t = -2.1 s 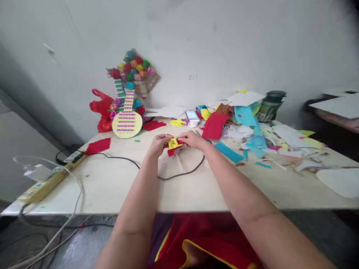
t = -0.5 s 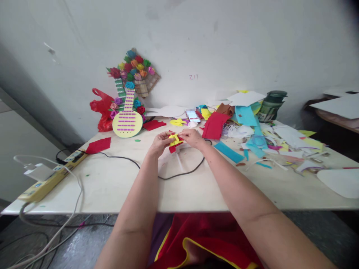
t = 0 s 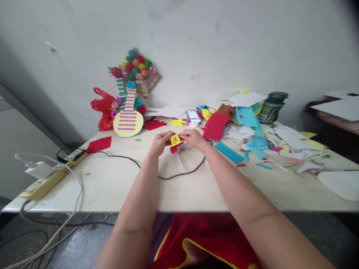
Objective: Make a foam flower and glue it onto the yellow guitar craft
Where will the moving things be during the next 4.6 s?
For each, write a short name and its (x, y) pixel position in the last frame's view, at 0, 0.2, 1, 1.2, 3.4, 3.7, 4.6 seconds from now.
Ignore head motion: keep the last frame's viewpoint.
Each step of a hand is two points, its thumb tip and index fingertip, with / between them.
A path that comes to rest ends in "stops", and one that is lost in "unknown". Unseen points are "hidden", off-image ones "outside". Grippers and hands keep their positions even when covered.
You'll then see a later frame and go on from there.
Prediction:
yellow and red foam flower: (176, 141) (171, 138) (164, 134) (164, 135) (167, 139) (167, 139) (159, 136)
white hot glue gun: (182, 149) (182, 149) (178, 146) (185, 139) (180, 131) (180, 131) hidden
thin wooden stick: (181, 134) (177, 129) (172, 126) (171, 127) hidden hidden (168, 127)
left hand: (172, 133)/(175, 135) (167, 129)/(170, 131) (160, 128)/(161, 134) (159, 128)/(161, 134) (163, 130)/(165, 134) (164, 130)/(166, 136) (152, 128)/(156, 131)
right hand: (181, 136)/(177, 137) (185, 130)/(182, 128) (186, 149)/(181, 142) (186, 143)/(187, 140) (184, 137)/(183, 134) (183, 137)/(183, 134) unknown

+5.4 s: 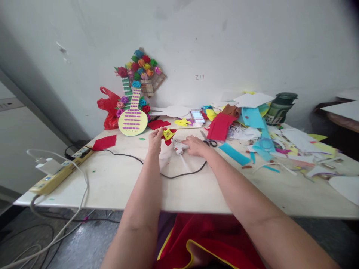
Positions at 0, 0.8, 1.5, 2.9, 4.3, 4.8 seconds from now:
yellow and red foam flower: (168, 135) (174, 141) stops
thin wooden stick: (171, 129) (183, 136) (183, 136) (187, 135) stops
left hand: (162, 127)/(166, 130) (172, 131)/(175, 134) (175, 138)/(174, 135) stops
right hand: (188, 148)/(182, 143) (182, 138)/(177, 133) (183, 136)/(178, 133) (187, 135)/(190, 140) (190, 134)/(193, 137) (189, 134)/(193, 138)

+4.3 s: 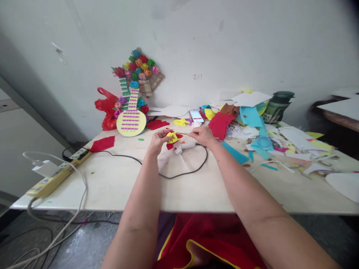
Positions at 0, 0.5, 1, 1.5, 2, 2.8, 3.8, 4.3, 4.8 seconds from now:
yellow and red foam flower: (173, 138) (173, 139) (173, 139) (174, 140) (174, 140) (173, 142) (170, 137) (177, 138) (180, 143)
thin wooden stick: (187, 134) (187, 135) (187, 134) (188, 135) (195, 135) (194, 136) (192, 128) (189, 129) (188, 127)
left hand: (173, 138)/(172, 132) (173, 138)/(172, 132) (172, 138)/(171, 133) (174, 139)/(173, 134) (173, 139)/(173, 133) (173, 140)/(173, 133) (170, 135)/(167, 127) (176, 136)/(172, 124) (175, 134)/(179, 133)
right hand: (188, 134)/(191, 137) (188, 134)/(191, 137) (187, 134)/(190, 138) (189, 135)/(193, 138) (189, 134)/(193, 137) (189, 136)/(193, 138) (191, 128)/(195, 135) (183, 132)/(184, 133) (185, 135)/(188, 137)

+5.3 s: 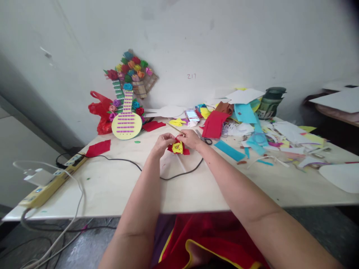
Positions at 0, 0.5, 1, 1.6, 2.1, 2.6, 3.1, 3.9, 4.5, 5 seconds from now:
yellow and red foam flower: (178, 148) (169, 137) (173, 142) (174, 148) (169, 144) (170, 146) stops
left hand: (175, 141)/(174, 140) (164, 134)/(161, 135) (163, 132)/(167, 130) (176, 141)/(175, 142) (169, 137)/(168, 139) (171, 138)/(170, 140) (173, 139)/(174, 141) stops
right hand: (178, 137)/(180, 139) (178, 137)/(180, 138) (180, 136)/(182, 137) (177, 139)/(179, 140) (180, 131)/(180, 134) (178, 135)/(175, 135) stops

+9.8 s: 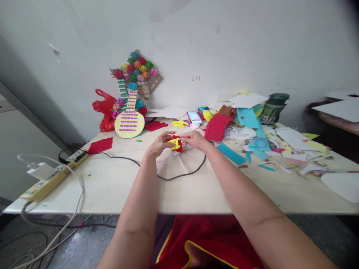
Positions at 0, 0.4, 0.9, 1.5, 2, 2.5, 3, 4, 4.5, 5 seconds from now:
yellow and red foam flower: (176, 144) (176, 145) (176, 143) (176, 144) (176, 143) (176, 142) (175, 141) (173, 144) (174, 143) (168, 138)
thin wooden stick: (179, 136) (181, 136) (180, 135) (181, 135) (180, 136) (181, 136) (181, 135) (180, 137) (180, 136) (175, 130)
left hand: (174, 146)/(175, 133) (174, 147)/(175, 131) (175, 145)/(175, 131) (173, 146)/(175, 132) (173, 145)/(175, 131) (174, 143)/(174, 134) (172, 139)/(173, 137) (173, 137)/(172, 139) (171, 135)/(172, 140) (165, 130)/(165, 135)

